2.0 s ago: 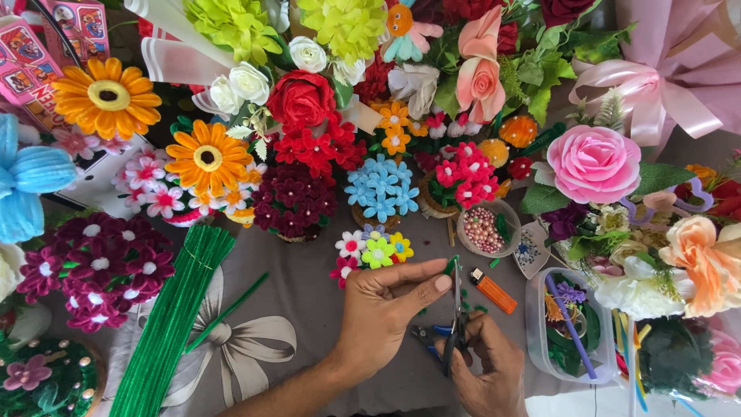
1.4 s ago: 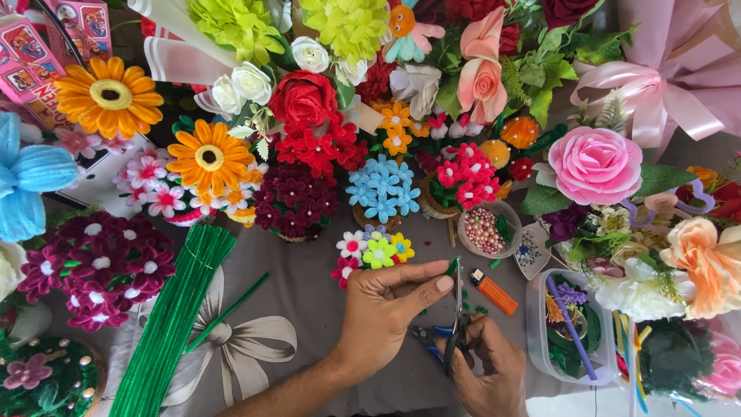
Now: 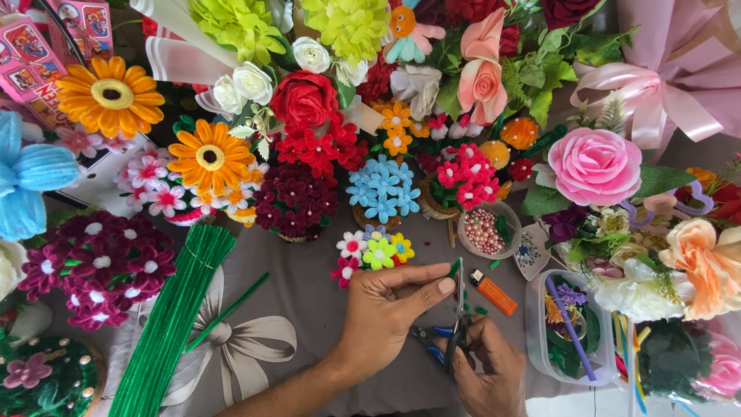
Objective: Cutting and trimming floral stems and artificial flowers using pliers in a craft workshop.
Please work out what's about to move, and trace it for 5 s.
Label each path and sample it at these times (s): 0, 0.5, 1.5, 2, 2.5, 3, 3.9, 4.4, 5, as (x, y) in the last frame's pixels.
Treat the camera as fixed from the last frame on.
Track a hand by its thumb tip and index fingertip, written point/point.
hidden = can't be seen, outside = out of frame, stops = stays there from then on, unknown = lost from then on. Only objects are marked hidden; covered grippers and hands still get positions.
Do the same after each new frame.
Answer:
black-handled scissors: (459, 315) (473, 309) (476, 322) (477, 324) (467, 328) (465, 328) (465, 328) (475, 330) (476, 331)
short green pipe cleaner piece: (454, 270) (454, 273) (459, 282) stops
left hand: (446, 289)/(447, 264) (450, 289)/(454, 261) (446, 295)/(463, 267) (452, 301)/(465, 267) (453, 301)/(453, 267) (452, 304)/(452, 268) (453, 303)/(453, 266) (456, 302)/(456, 265) (451, 296)/(454, 256)
right hand: (441, 336)/(472, 355) (453, 339)/(472, 352) (461, 343)/(471, 354) (467, 345)/(473, 355) (449, 349)/(471, 357) (445, 350)/(468, 358) (445, 352)/(476, 364) (455, 349)/(479, 366) (459, 349)/(479, 362)

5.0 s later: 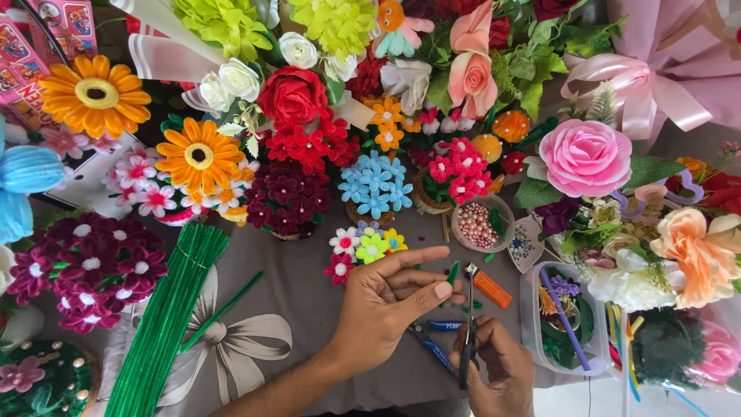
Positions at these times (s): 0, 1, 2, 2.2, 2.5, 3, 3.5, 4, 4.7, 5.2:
black-handled scissors: (470, 324) (469, 334) (478, 331) (459, 321) (467, 316) (477, 318) (516, 318) (502, 305) (506, 306) (514, 295)
short green pipe cleaner piece: (452, 276) (451, 291) (342, 314) (306, 292) (313, 302) stops
short green pipe cleaner piece: hidden hidden (415, 273) (415, 273) (415, 273) (415, 266) (473, 324) (464, 330) (467, 326) (467, 325)
left hand: (443, 290)/(445, 250) (440, 298)/(456, 255) (346, 320)/(339, 302) (311, 309)/(308, 296) (346, 327)/(359, 312) (403, 283)/(404, 279) (477, 326)/(476, 317) (460, 339)/(457, 336) (458, 331)/(461, 335) (455, 323)/(461, 336)
right hand: (453, 343)/(473, 355) (449, 352)/(478, 362) (470, 347)/(472, 367) (450, 345)/(461, 360) (456, 338)/(463, 355) (467, 342)/(474, 360) (497, 336)/(487, 323) (468, 323)/(473, 333) (475, 328)/(474, 321) (480, 314)/(476, 312)

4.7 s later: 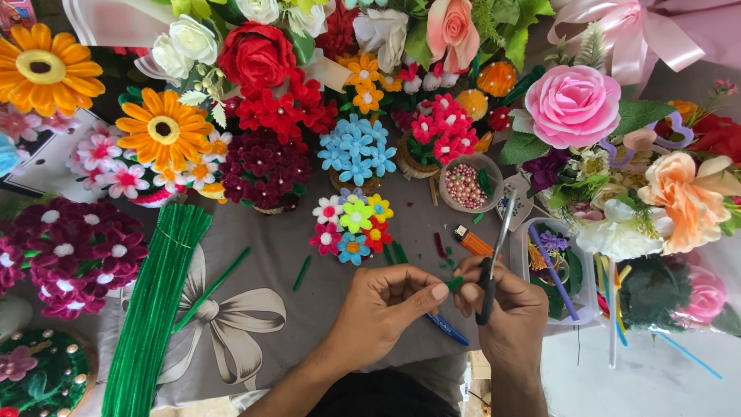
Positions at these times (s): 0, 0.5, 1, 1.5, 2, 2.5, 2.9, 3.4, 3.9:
black-handled scissors: (493, 262) (501, 250) (489, 251) (484, 248) (483, 251) (482, 249) (500, 242) (453, 294) (452, 286)
short green pipe cleaner piece: (454, 284) (454, 283) (450, 282) (453, 279) (449, 282) (445, 282) (440, 265) (436, 241) (441, 234)
left hand: (445, 289)/(449, 293) (443, 281)/(450, 294) (441, 286)/(448, 282) (450, 285)/(452, 287) (449, 287)/(450, 292) (443, 286)/(442, 293) (436, 274)/(439, 278) (429, 256)/(435, 252) (432, 249)/(439, 236)
right hand: (464, 285)/(463, 278) (468, 271)/(464, 270) (462, 272)/(459, 270) (459, 274)/(455, 270) (455, 276)/(454, 281) (455, 273)/(453, 294) (472, 263)/(460, 268) (431, 315)/(438, 324) (429, 309)/(439, 321)

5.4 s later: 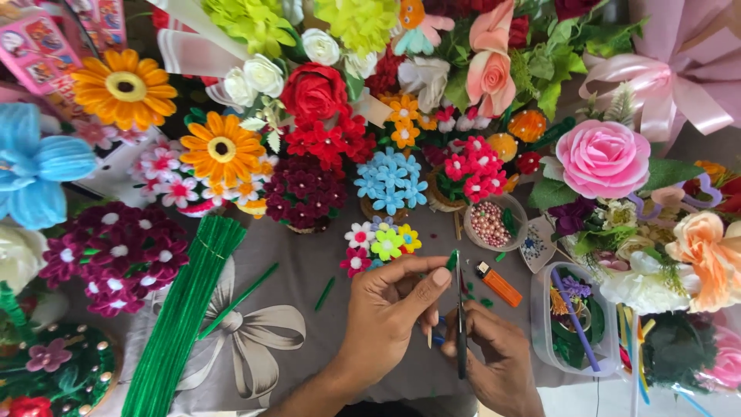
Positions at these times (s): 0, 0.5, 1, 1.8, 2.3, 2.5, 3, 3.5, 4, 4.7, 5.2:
black-handled scissors: (461, 313) (427, 230) (418, 226) (426, 221) stops
short green pipe cleaner piece: (452, 263) (408, 168) (393, 167) (406, 164) stops
left hand: (442, 278)/(452, 261) (401, 190)/(408, 167) (384, 184)/(396, 168) (398, 178)/(409, 163) (395, 181)/(406, 166) stops
right hand: (439, 338)/(452, 349) (414, 257)/(447, 274) (405, 251)/(438, 263) (425, 243)/(418, 256) (416, 249)/(435, 261) (416, 250)/(435, 262) (417, 250)/(427, 261) (419, 250)/(434, 263) (421, 252)/(433, 264) (420, 249)/(435, 263) (420, 252)/(444, 261)

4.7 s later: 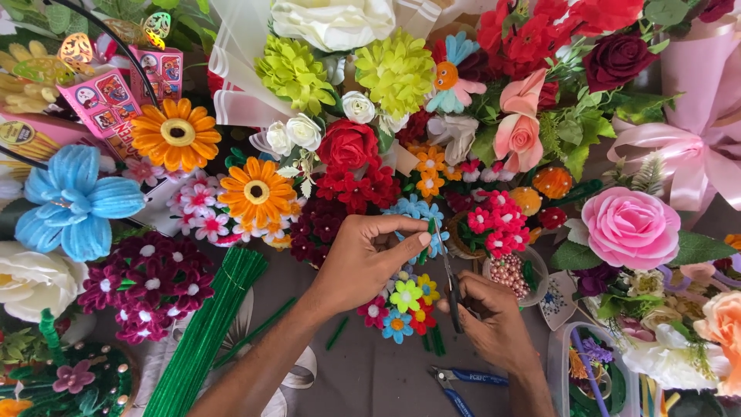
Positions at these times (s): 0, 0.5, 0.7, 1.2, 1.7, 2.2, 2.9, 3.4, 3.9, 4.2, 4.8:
black-handled scissors: (449, 279) (453, 278) (448, 277) (446, 274) (445, 274) (446, 274) (450, 278) (484, 276) (486, 268) (488, 269) (456, 283)
short green pipe cleaner piece: (432, 228) (434, 227) (435, 230) (434, 229) (432, 228) (433, 228) (433, 229) (438, 249) (465, 262) (470, 265) (432, 232)
left hand: (422, 241)/(433, 228) (424, 240)/(432, 228) (428, 241)/(437, 230) (426, 241)/(434, 229) (425, 239)/(432, 228) (425, 241)/(432, 231) (425, 241)/(431, 233) (433, 249)/(437, 243) (458, 273)/(463, 266) (458, 280)/(467, 264) (429, 243)/(434, 241)
right hand: (443, 303)/(456, 318) (442, 305)/(465, 317) (437, 304)/(462, 313) (440, 300)/(456, 310) (442, 295)/(468, 311) (437, 300)/(471, 315) (437, 304)/(455, 314) (460, 294)/(458, 288) (461, 288)/(463, 289) (464, 294)/(458, 282) (449, 308)/(446, 314)

